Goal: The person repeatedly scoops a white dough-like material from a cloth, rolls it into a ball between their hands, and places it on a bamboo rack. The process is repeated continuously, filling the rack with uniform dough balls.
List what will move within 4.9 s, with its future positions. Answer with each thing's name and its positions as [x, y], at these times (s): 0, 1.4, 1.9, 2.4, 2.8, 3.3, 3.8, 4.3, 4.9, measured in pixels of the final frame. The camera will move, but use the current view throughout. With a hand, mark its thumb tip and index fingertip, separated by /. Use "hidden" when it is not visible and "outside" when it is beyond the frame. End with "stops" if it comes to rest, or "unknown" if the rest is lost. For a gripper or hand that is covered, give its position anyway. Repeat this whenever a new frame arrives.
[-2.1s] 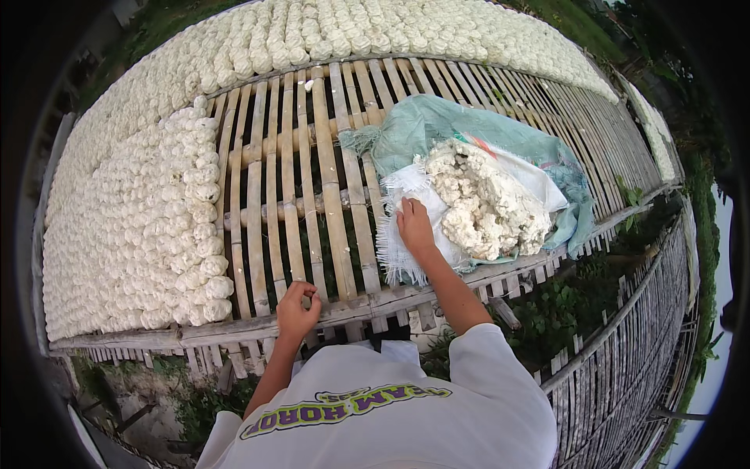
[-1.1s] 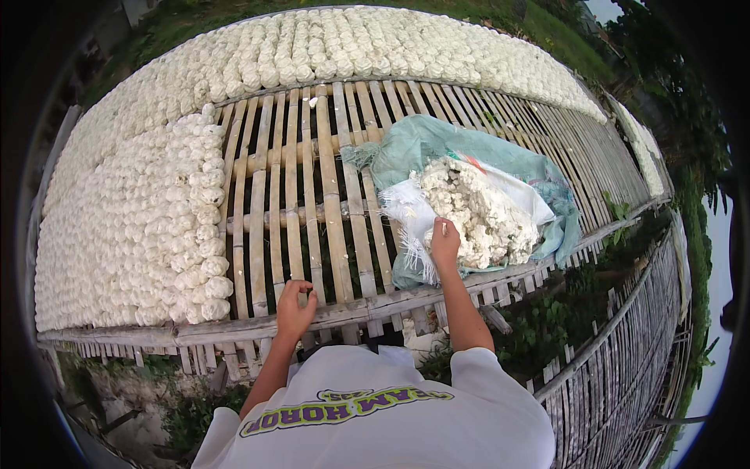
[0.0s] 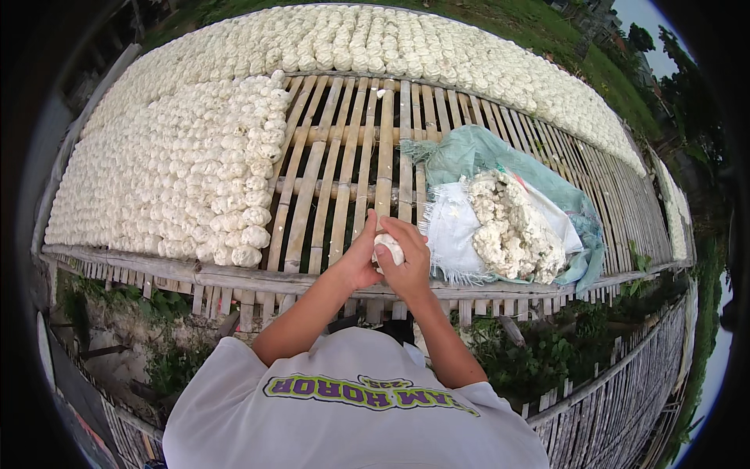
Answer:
white dough ball: [388, 249] [369, 234] [352, 239] [367, 241] [357, 233] [346, 228] [333, 223] stops
left hand: [371, 209]/[408, 223] [337, 201]/[378, 205] [332, 189]/[373, 199] [340, 192]/[378, 205] [337, 202]/[369, 212] [322, 200]/[352, 207] [309, 200]/[335, 203] stops
right hand: [380, 236]/[385, 229] [363, 225]/[359, 216] [348, 233]/[354, 215] [365, 228]/[362, 215] [363, 229]/[365, 214] [369, 235]/[373, 235] [344, 240]/[348, 232] [355, 237]/[356, 226] [348, 231]/[350, 223]

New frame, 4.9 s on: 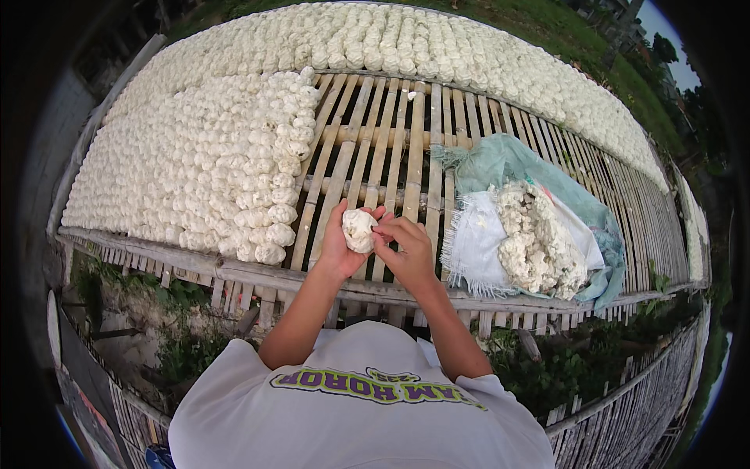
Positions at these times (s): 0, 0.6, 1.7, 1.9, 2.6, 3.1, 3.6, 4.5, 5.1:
white dough ball: [359, 230] [373, 239] [355, 236] [364, 237] [360, 245] [352, 237] [338, 228] [316, 87] hidden
left hand: [341, 200]/[367, 209] [353, 201]/[388, 210] [343, 202]/[369, 207] [345, 198]/[371, 204] [338, 210]/[382, 212] [351, 189]/[388, 203] [345, 201]/[357, 221] [314, 96]/[318, 91] [318, 94]/[316, 94]
right hand: [377, 238]/[379, 230] [376, 218]/[370, 215] [405, 237]/[408, 233] [387, 223]/[384, 207] [340, 248]/[347, 228] [337, 238]/[347, 219] [361, 225]/[366, 205] [422, 315]/[426, 311] [426, 304]/[429, 303]

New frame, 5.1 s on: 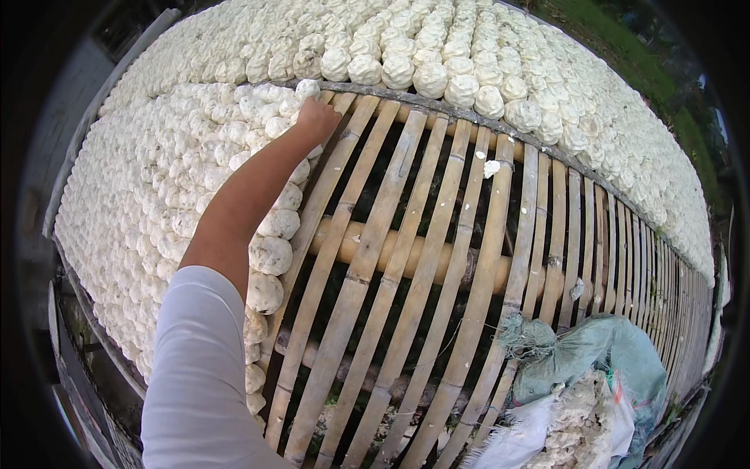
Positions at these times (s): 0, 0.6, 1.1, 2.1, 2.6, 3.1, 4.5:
left hand: [328, 124]/[327, 124] [375, 447]/[387, 434] outside outside stops
right hand: outside outside [513, 437]/[547, 433] [483, 443]/[505, 440] [523, 441]/[542, 432] [553, 415]/[568, 404] [503, 442]/[530, 423]

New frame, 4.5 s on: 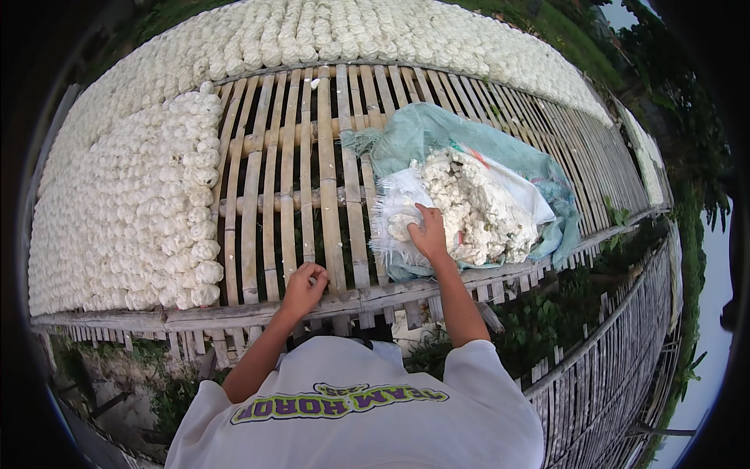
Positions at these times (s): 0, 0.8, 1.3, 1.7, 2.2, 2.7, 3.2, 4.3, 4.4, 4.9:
white dough ball: [403, 226] [405, 231] [407, 233] [426, 228] [358, 266] [333, 262] [305, 286] [305, 281] [291, 289] [284, 292]
left hand: [325, 274]/[323, 274] [323, 272]/[322, 272] [325, 271]/[324, 271] [325, 268]/[323, 266] [337, 231]/[373, 237] [303, 235]/[337, 230] [274, 246]/[319, 240] [264, 246]/[304, 241] [265, 243]/[307, 242] [256, 241]/[301, 242]
right hand: [405, 224]/[419, 206] [396, 238]/[407, 225] [400, 229]/[409, 216] [419, 216]/[423, 212] [353, 265]/[363, 239] [322, 256]/[326, 240] [295, 283]/[297, 260] [282, 283]/[289, 253] [277, 292]/[285, 260] [268, 305]/[271, 264]

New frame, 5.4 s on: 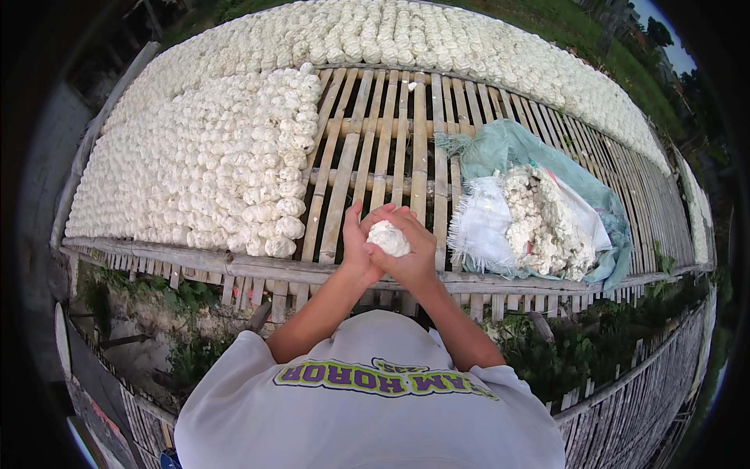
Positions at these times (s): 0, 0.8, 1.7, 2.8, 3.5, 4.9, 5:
white dough ball: [388, 239] [387, 238] [385, 239] [389, 241] [370, 235] [315, 71] [319, 69]
left hand: [359, 201]/[396, 205] [355, 201]/[387, 206] [361, 196]/[398, 204] [369, 194]/[408, 202] [359, 189]/[402, 201] [319, 80]/[317, 75] [320, 77]/[319, 71]
right hand: [364, 253]/[383, 211] [364, 252]/[383, 213] [369, 241]/[387, 209] [371, 249]/[396, 211] [352, 253]/[374, 209] [439, 292]/[441, 285] [440, 291]/[443, 286]

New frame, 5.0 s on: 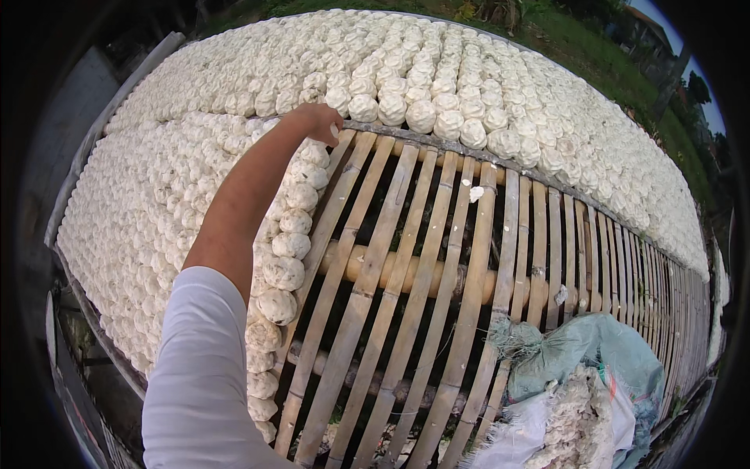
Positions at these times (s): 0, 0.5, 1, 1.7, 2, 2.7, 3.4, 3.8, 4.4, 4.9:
left hand: [331, 147]/[333, 133] [327, 154]/[335, 141] [347, 160]/[360, 133] outside outside/[359, 467] outside/[360, 461] outside/[359, 463] stops
right hand: outside outside outside [533, 442]/[559, 434] [515, 441]/[538, 430] [534, 438]/[552, 427] [536, 414]/[543, 405] [533, 420]/[546, 407] [511, 438]/[527, 427] [529, 437]/[547, 425]

